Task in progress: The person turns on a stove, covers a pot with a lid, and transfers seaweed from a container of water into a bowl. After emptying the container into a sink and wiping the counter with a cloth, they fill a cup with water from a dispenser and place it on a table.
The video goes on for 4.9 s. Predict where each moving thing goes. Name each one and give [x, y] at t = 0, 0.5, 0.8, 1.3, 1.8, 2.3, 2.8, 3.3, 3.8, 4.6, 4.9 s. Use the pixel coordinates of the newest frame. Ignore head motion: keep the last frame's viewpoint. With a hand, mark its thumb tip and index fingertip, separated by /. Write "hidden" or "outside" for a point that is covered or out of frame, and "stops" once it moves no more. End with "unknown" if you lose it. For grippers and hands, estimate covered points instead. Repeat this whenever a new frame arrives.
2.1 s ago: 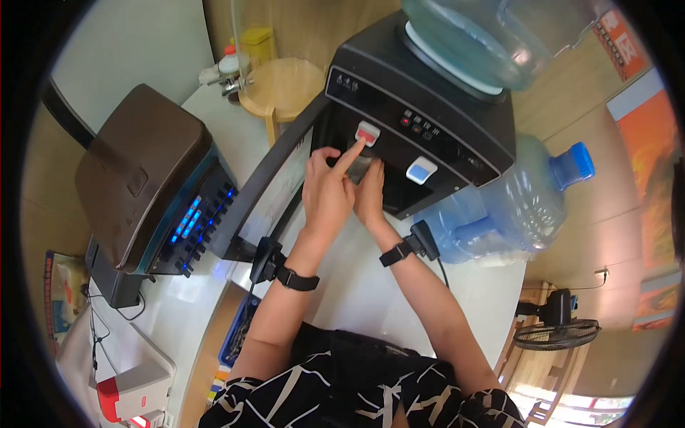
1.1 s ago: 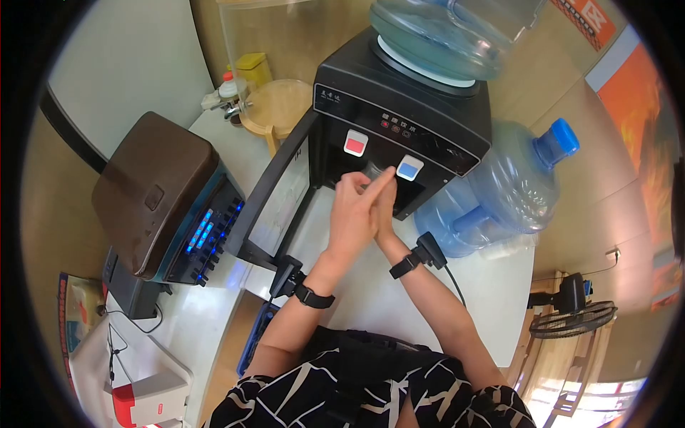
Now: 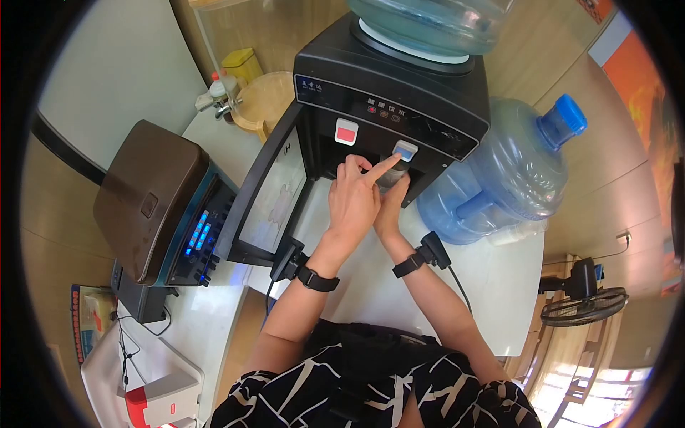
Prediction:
black-framed water dispenser door: [268, 189] [268, 189] [268, 189] [268, 189] [268, 189] [268, 189] [268, 189] [268, 189] [268, 189] [389, 292] [575, 390]

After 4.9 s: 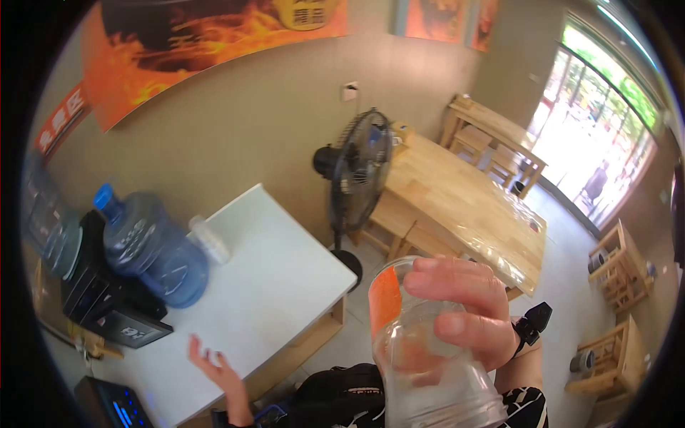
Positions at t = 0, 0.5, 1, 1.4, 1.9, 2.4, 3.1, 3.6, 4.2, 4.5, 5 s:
clear glass jar with orange label: [426, 345] [568, 315] [582, 320] [590, 313] [587, 311] [588, 303] [583, 284] [571, 312] [622, 367] [621, 378] [600, 411]
left hand: [216, 355]/[194, 339] [384, 357]/[392, 346] [386, 359]/[393, 351] [379, 358]/[385, 351] [376, 357]/[382, 349] [371, 355]/[378, 347] [368, 354]/[371, 344] [393, 363]/[397, 358] [504, 396]/[506, 390] [531, 394]/[531, 392] [564, 381]/[563, 382]
right hand: [396, 333]/[424, 304] [548, 316]/[576, 300] [540, 331]/[608, 312] [548, 323]/[618, 304] [542, 320]/[618, 306] [540, 313]/[622, 296] [535, 296]/[621, 267] [558, 320]/[588, 269] [613, 372]/[633, 350] [613, 382]/[629, 367] [599, 406]/[601, 410]

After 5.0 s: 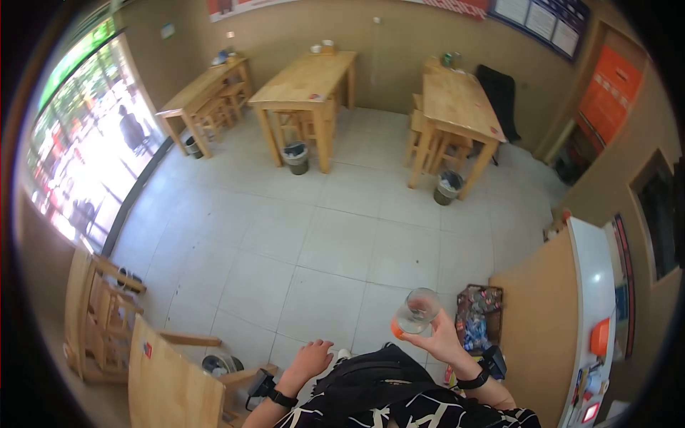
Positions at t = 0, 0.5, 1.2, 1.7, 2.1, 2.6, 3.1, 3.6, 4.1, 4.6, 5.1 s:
clear glass jar with orange label: [415, 315] [516, 234] [538, 135] [552, 128] [537, 99] [503, 74] [468, 65] [461, 67] stops
round orange lid: hidden [477, 104] [477, 104] [477, 104] [477, 104] [477, 104] [477, 104] [476, 98] [462, 79] [462, 79] hidden
left hand: [331, 355]/[331, 345] [447, 278]/[448, 274] [482, 166]/[480, 163] [510, 147]/[508, 146] [514, 133]/[510, 132] [507, 118]/[503, 116] [491, 105]/[484, 104] [481, 106]/[473, 100] [480, 91]/[476, 90] [520, 106]/[521, 108] [555, 117]/[556, 117]
right hand: [404, 337]/[412, 303] [504, 250]/[513, 235] [534, 143]/[537, 141] [550, 133]/[553, 132] [536, 103]/[535, 101] [502, 77]/[501, 73] [467, 65]/[467, 64] [461, 69]/[463, 66] [515, 105]/[514, 106] [553, 140]/[550, 142] [587, 115]/[588, 115]

